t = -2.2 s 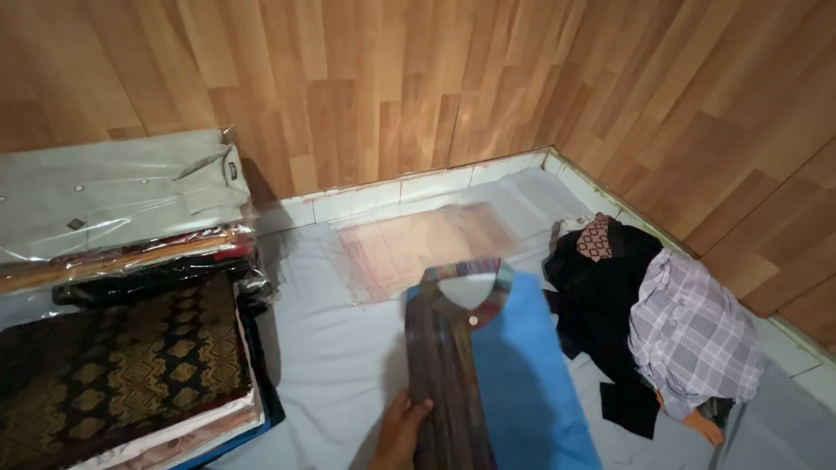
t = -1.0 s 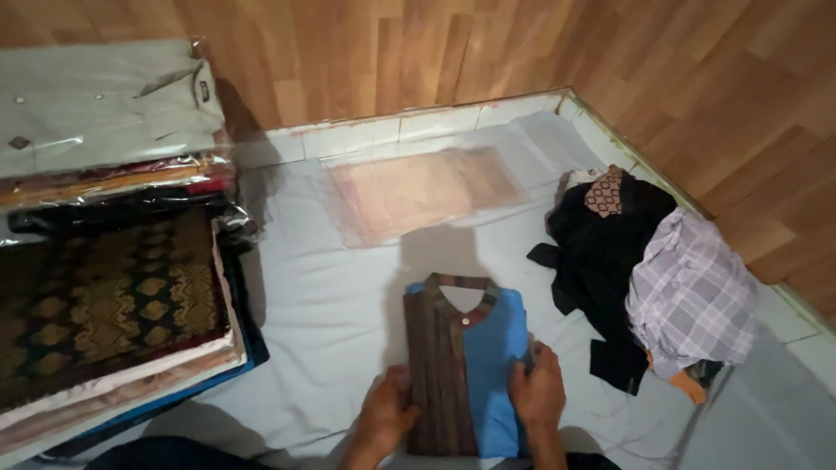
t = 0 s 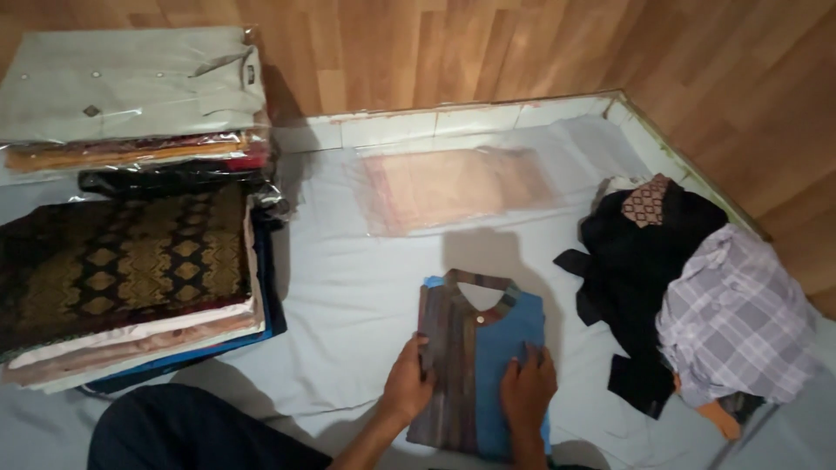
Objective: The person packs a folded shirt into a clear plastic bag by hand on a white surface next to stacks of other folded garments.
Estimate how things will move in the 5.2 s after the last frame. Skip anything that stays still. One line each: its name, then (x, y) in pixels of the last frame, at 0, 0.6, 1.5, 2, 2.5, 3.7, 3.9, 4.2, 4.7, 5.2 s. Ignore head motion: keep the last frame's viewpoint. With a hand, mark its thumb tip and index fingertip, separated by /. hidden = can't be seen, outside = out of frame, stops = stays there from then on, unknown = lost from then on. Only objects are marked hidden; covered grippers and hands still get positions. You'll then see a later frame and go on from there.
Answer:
clear plastic bag: hidden hidden hidden (434, 187) (417, 217) (378, 331) (371, 320) stops
left hand: (429, 371)/(427, 339) (433, 388)/(418, 338) (409, 241)/(403, 226) (429, 202)/(424, 195) (396, 266)/(397, 273) (358, 357)/(359, 351) (360, 372)/(352, 331) (351, 363)/(347, 350) (353, 349)/(339, 368) (361, 383)/(365, 346)
right hand: (514, 360)/(529, 340) (539, 366)/(561, 353) unknown

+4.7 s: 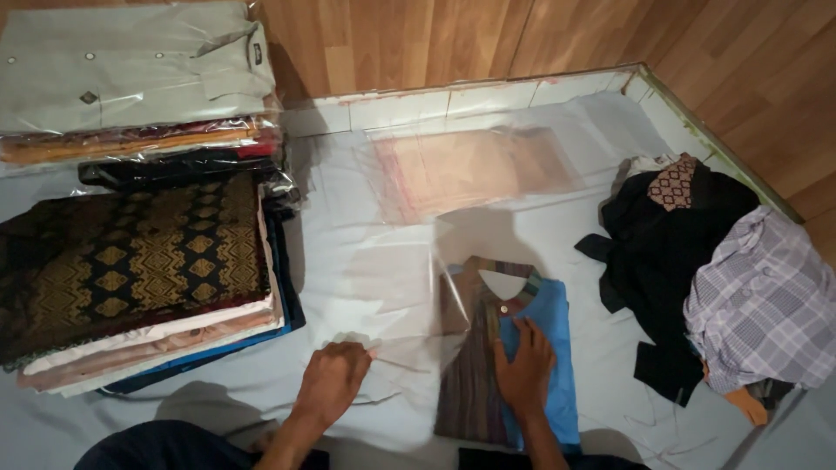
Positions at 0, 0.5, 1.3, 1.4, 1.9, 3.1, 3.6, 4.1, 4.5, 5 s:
clear plastic bag: (392, 313) (388, 318) (376, 302) (375, 302) (368, 306) stops
left hand: (373, 351)/(358, 371) (382, 386)/(384, 346) (369, 368)/(361, 336) (370, 368)/(360, 335) (357, 363)/(348, 333) (345, 369)/(348, 345) (396, 450)/(380, 439) (393, 465)/(374, 452) outside/(374, 449) (465, 429)/(450, 390)
right hand: (499, 342)/(516, 320) (497, 342)/(516, 322) (498, 340)/(514, 319) (498, 340)/(515, 318) (496, 341)/(513, 319) (499, 343)/(515, 322) (499, 343)/(516, 321) (498, 343)/(516, 323) (518, 345)/(539, 323) (543, 359)/(565, 338)

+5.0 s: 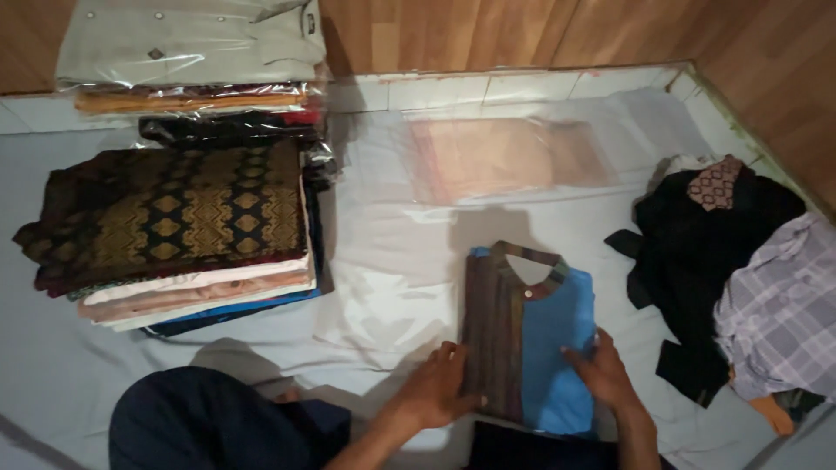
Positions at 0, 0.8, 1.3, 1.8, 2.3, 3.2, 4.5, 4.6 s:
left hand: (481, 401)/(469, 364) (498, 365)/(487, 351) (481, 364)/(465, 326) (478, 368)/(468, 349) (471, 358)/(471, 343) (474, 353)/(469, 327) (519, 385)/(506, 346) (527, 388)/(514, 343)
right hand: (563, 343)/(587, 326) (569, 351)/(570, 341) (584, 342)/(598, 333) (586, 340)/(585, 348) (592, 341)/(591, 343) (582, 337)/(578, 339) (572, 338)/(581, 318) (570, 339)/(584, 312)

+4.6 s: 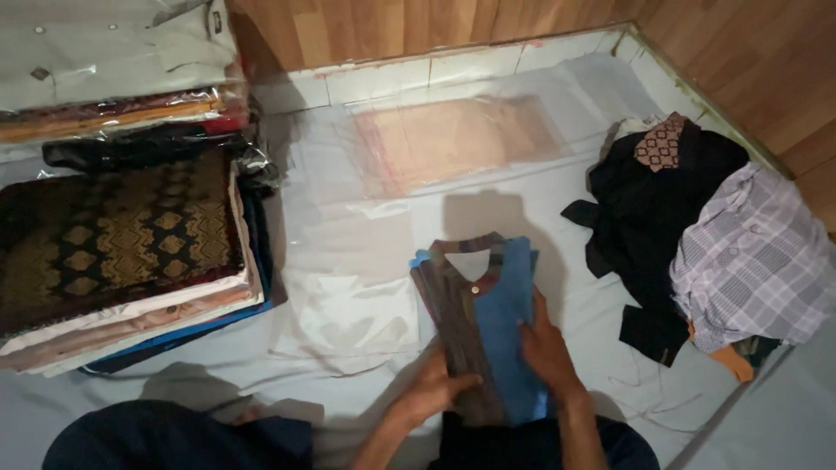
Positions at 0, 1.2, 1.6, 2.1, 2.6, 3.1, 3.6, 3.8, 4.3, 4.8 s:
folded blue and brown striped shirt: (485, 329) (500, 323) (497, 321) (496, 317) (494, 319) (497, 323) (503, 323) (511, 317) (390, 366) (389, 371)
clear plastic bag: (345, 281) (345, 281) (345, 281) (345, 281) (350, 285) (351, 287) (355, 285) (355, 284) (355, 268) (358, 264)
left hand: (482, 373)/(469, 328) (489, 311)/(467, 294) (486, 311)/(464, 294) (421, 328)/(417, 310) (326, 358)/(327, 329) (330, 347)/(332, 350) (334, 349)/(334, 342) (334, 345)/(334, 342) (329, 332)/(332, 315) (314, 307)/(322, 299)
right hand: (522, 317)/(536, 288) (487, 336)/(507, 298) (487, 351)/(494, 307) (501, 330)/(500, 311) (501, 331)/(505, 313) (506, 329)/(509, 315) (509, 328)/(511, 314) (515, 325)/(518, 312) (427, 390)/(420, 365) (427, 411)/(398, 384)

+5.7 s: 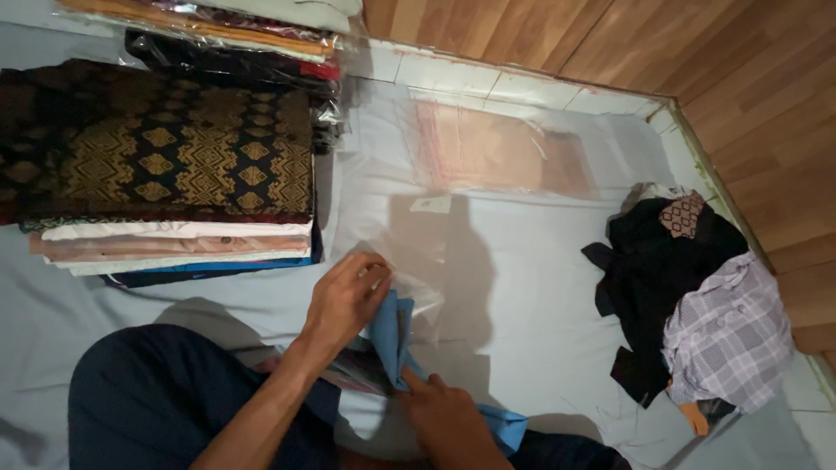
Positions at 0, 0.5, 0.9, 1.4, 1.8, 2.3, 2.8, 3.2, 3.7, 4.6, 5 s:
folded blue and brown striped shirt: (398, 366) (425, 350) (428, 344) (417, 342) (415, 339) (421, 331) (426, 331) (421, 333) (439, 345) (472, 330) (460, 337)
clear plastic bag: (392, 255) (395, 246) (403, 249) (400, 249) (406, 249) (412, 245) (419, 238) (416, 249) (426, 251) (468, 237) (448, 250)
left hand: (387, 275)/(388, 274) (381, 275)/(381, 270) (390, 280)/(388, 280) (396, 290)/(396, 282) (386, 285)/(393, 272) (409, 308)/(415, 316) (396, 305)/(410, 292) (389, 285)/(377, 262) (392, 312)/(368, 262) (438, 263)/(470, 278) (413, 274)/(434, 281)
right hand: (419, 413)/(412, 408) (450, 383)/(421, 347) (453, 368)/(431, 341) (439, 384)/(419, 348) (438, 383)/(418, 348) (436, 394)/(424, 338) (446, 367)/(431, 332) (426, 377)/(425, 344) (446, 376)/(444, 346) (482, 382)/(480, 341) (469, 377)/(459, 343)

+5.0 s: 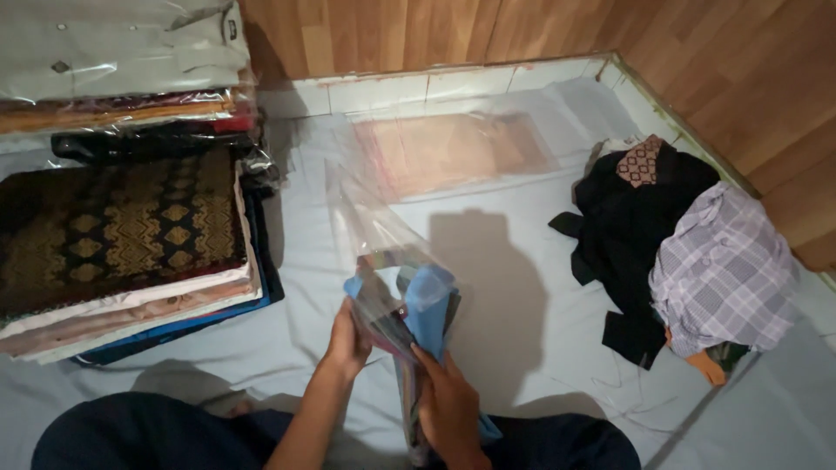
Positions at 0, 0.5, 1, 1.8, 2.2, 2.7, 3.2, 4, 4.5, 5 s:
folded blue and brown striped shirt: (413, 339) (408, 341) (410, 346) (409, 320) (408, 306) (413, 329) (424, 319) (430, 326) (418, 326) (437, 308)
clear plastic bag: (392, 258) (388, 270) (393, 281) (417, 278) (415, 264) (419, 281) (417, 262) (415, 293) (416, 300) (435, 299)
left hand: (359, 289)/(383, 292) (360, 292)/(390, 298) (358, 288)/(394, 301) (376, 310)/(403, 312) (384, 327)/(372, 302) (375, 315)/(402, 305) (390, 302)/(388, 315) (364, 329)/(353, 328) (386, 362)/(371, 298) (396, 308)/(421, 326)
right hand: (429, 377)/(413, 346) (419, 378)/(408, 348) (415, 372)/(405, 344) (416, 331)/(411, 307) (413, 344)/(411, 319) (424, 339)/(416, 315) (430, 335)/(424, 311) (445, 317)/(449, 298) (434, 322)/(428, 295) (440, 295)/(443, 278)

